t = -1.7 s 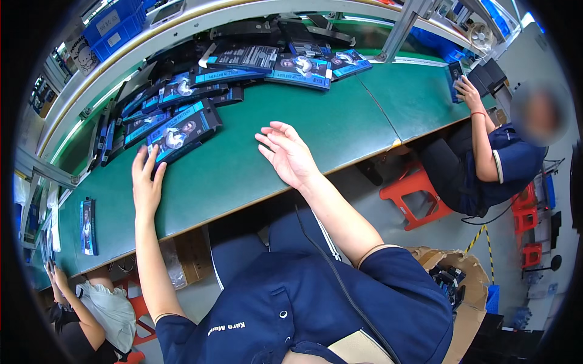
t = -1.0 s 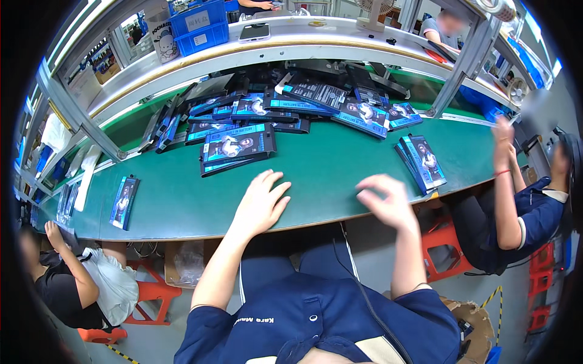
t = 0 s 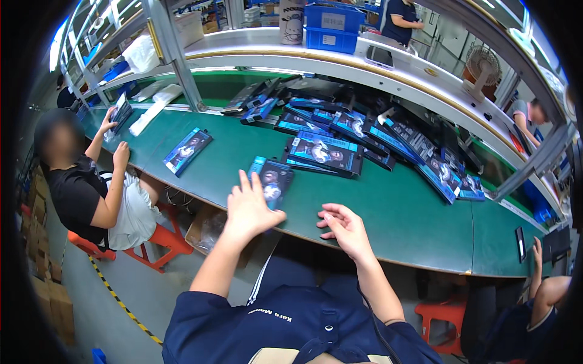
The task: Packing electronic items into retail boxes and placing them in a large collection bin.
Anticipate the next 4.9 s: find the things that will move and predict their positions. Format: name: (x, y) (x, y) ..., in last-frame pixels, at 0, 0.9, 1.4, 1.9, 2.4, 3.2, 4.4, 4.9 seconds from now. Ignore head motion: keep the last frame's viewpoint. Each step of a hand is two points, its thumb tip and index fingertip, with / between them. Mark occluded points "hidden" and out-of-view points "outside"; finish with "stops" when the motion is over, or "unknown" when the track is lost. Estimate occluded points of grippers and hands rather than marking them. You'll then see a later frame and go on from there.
stack of blue retail boxes: (271, 182) (189, 140) stops
left hand: (276, 213)/(249, 173) (244, 171)/(234, 159) (300, 212)/(304, 218) (366, 168)/(371, 166) (379, 172)/(381, 159) (369, 153)/(383, 172) (380, 162)/(387, 159) (378, 161)/(384, 160)
right hand: (327, 215)/(323, 208) (335, 222)/(333, 214) (356, 224)/(365, 219) (388, 170)/(382, 170) (380, 160)/(371, 172) (377, 165)/(361, 182) (387, 160)/(378, 175) (381, 163)/(389, 160)

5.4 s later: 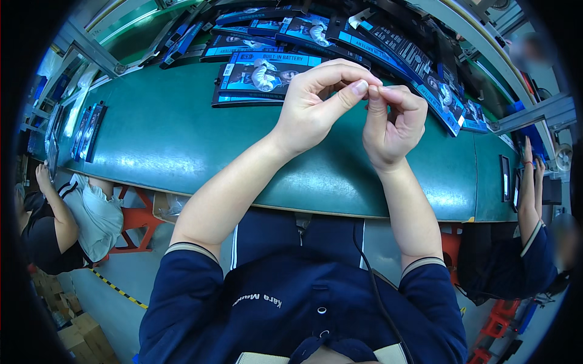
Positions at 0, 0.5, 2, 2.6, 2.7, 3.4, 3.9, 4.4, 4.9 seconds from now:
blue and black retail box: (270, 74) (270, 74) (270, 74) (270, 74) (288, 72) (316, 189) (327, 201) (370, 240) (341, 212)
black tray with bagged battery: (505, 178) (505, 178) (505, 178) (505, 178) (505, 178) (488, 173) (448, 201) (427, 196) (460, 181)
left hand: (364, 89)/(376, 86) (363, 94)/(377, 91) (357, 177)/(380, 159) (316, 88)/(319, 59) (296, 98)/(302, 57) (314, 163)/(340, 141) (340, 227)/(368, 179) (360, 249)/(400, 184) (358, 224)/(408, 113)
right hand: (363, 90)/(382, 90) (366, 93)/(384, 93) (361, 164)/(369, 161) (382, 93)/(390, 95) (409, 108)/(415, 109) (488, 183)/(489, 190) (459, 221)/(471, 204) (437, 209)/(442, 192) (473, 198)/(497, 165)

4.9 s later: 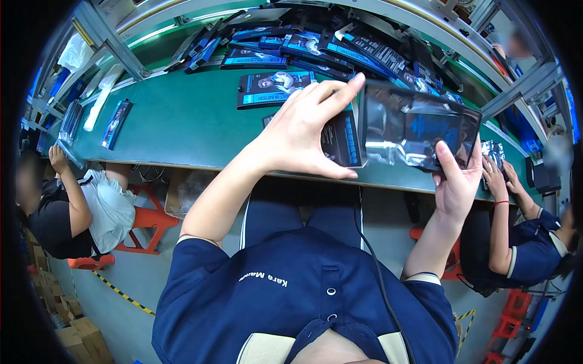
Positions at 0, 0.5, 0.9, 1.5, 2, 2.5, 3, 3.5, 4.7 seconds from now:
blue and black retail box: (323, 136) (355, 110) (352, 116) (338, 128) (299, 132) (163, 112) stops
blue and black retail box: (276, 88) (276, 88) (276, 88) (276, 88) (276, 88) (276, 88) (276, 88) (275, 89) (291, 154)
black tray with bagged battery: (419, 127) (353, 105) hidden hidden hidden hidden hidden hidden hidden
black tray with bagged battery: (461, 156) (461, 156) (461, 156) (461, 156) (461, 156) (461, 156) (461, 156) (461, 156) (449, 171)
left hand: (346, 173)/(364, 80) (380, 149)/(328, 75) (348, 83)/(332, 74) (340, 148)/(342, 113) (274, 119)/(308, 120) (200, 105)/(184, 92) (281, 151)/(283, 143) (156, 200)/(149, 193) (279, 144)/(284, 119)
right hand: (438, 145)/(457, 119) (376, 125)/(374, 117) (364, 110)/(377, 104) (358, 103)/(365, 88) (328, 130)/(325, 127) (336, 123)/(330, 125) (305, 140)/(294, 124) (306, 105)/(305, 83) (458, 177)/(476, 184)

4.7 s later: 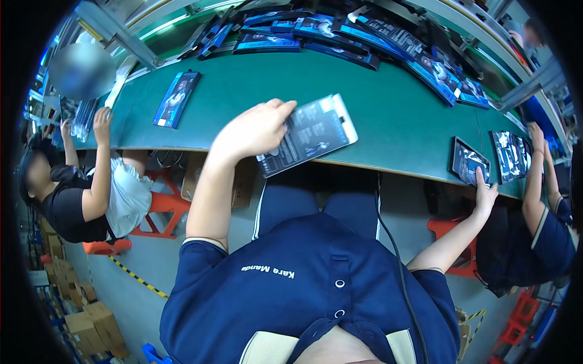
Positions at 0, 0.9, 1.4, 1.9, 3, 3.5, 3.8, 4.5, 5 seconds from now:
blue and black retail box: (305, 135) (372, 147) (343, 146) (369, 131) (342, 110) (198, 113) (202, 110) stops
blue and black retail box: (390, 35) (390, 35) (390, 35) (390, 35) (390, 35) (361, 39) (330, 85) (339, 142) (355, 143)
blue and black retail box: (373, 43) (373, 43) (373, 43) (373, 43) (373, 43) (381, 49) (346, 75) stops
black tray with bagged battery: (470, 163) (418, 121) (420, 148) (397, 116) hidden hidden hidden hidden hidden
black tray with bagged battery: hidden hidden hidden hidden (441, 138) (441, 138) (441, 138) (428, 163) (436, 137)
left hand: (294, 126)/(300, 101) (353, 186)/(366, 98) (359, 185)/(365, 73) (388, 168)/(356, 66) (344, 159)/(337, 90) (245, 102)/(229, 83) (323, 131)/(324, 87) (354, 174)/(373, 131) (357, 182)/(380, 97)
right hand: (479, 170)/(496, 179) (440, 136)/(447, 129) (453, 140)/(470, 108) (394, 134)/(415, 94) (363, 100)/(374, 90) (350, 91)/(363, 64) (422, 148)/(435, 143) (449, 174)/(459, 165) (455, 156)/(481, 147)

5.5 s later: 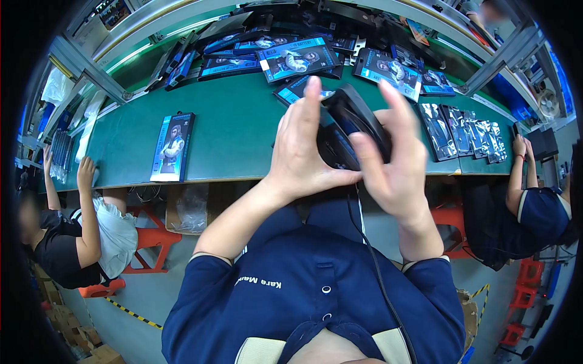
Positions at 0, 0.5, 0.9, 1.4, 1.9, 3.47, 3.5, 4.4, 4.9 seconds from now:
blue and black retail box: (332, 141) (299, 125) (303, 136) (312, 141) (291, 130) (278, 133) (279, 133) (163, 146) (163, 146)
blue and black retail box: (299, 93) (299, 93) (299, 93) (299, 93) (299, 93) (299, 93) (299, 93) (296, 166) (294, 142)
black tray with bagged battery: (358, 121) (299, 122) (305, 121) (311, 116) (292, 116) hidden hidden hidden hidden
black tray with bagged battery: (437, 131) (437, 131) (437, 131) (437, 131) (437, 131) (437, 131) (437, 131) (434, 130) (430, 165)
left hand: (356, 171)/(309, 76) (337, 155)/(276, 97) (328, 152)/(281, 105) (333, 136)/(280, 80) (299, 139)/(246, 109) (268, 123)/(251, 107) (275, 135)/(252, 113) (303, 193)/(296, 139) (317, 162)/(321, 123)
right hand: (362, 138)/(379, 95) (335, 133)/(324, 130) (332, 122)/(337, 76) (354, 115)/(345, 86) (342, 106)/(325, 87) (294, 135)/(312, 117) (293, 134)/(312, 114) (411, 127)/(416, 126) (439, 174)/(454, 171)

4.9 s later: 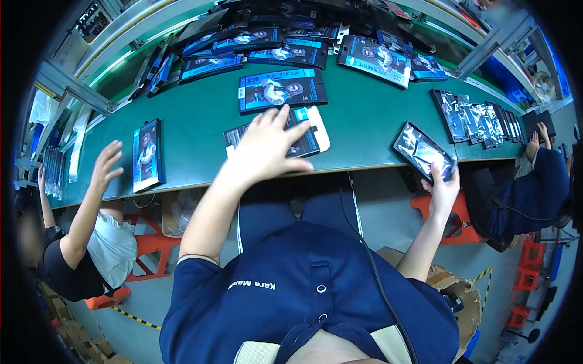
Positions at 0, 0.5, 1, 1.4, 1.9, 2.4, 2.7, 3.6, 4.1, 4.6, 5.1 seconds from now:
blue and black retail box: (278, 138) (304, 154) (286, 158) (295, 120) (295, 117) (292, 127) (184, 127) (153, 149) stops
blue and black retail box: (282, 90) (282, 90) (282, 90) (282, 90) (282, 90) (282, 90) (282, 87) (231, 129) (208, 90) (244, 149) (281, 150)
black tray with bagged battery: (424, 153) (360, 144) (385, 139) (294, 120) hidden hidden hidden hidden hidden hidden hidden
black tray with bagged battery: (448, 116) (448, 116) (448, 116) (448, 116) (448, 116) (448, 116) (448, 116) (420, 130) stops
left hand: (304, 158)/(306, 116) (325, 182)/(321, 99) (329, 183)/(322, 77) (341, 141)/(279, 99) (291, 102)/(262, 79) (293, 152)/(270, 91) (209, 144)/(178, 111) (257, 114)/(260, 91) (242, 83)/(243, 61) (218, 130)/(215, 120) (258, 120)/(256, 126)
right hand: (434, 162)/(450, 157) (386, 137)/(388, 119) (412, 132)/(440, 75) (330, 126)/(327, 102) (325, 107)/(336, 87) (315, 102)/(330, 82) (283, 110)/(294, 78) (427, 144)/(432, 145) (391, 124)/(407, 112) outside (327, 99)/(332, 65)

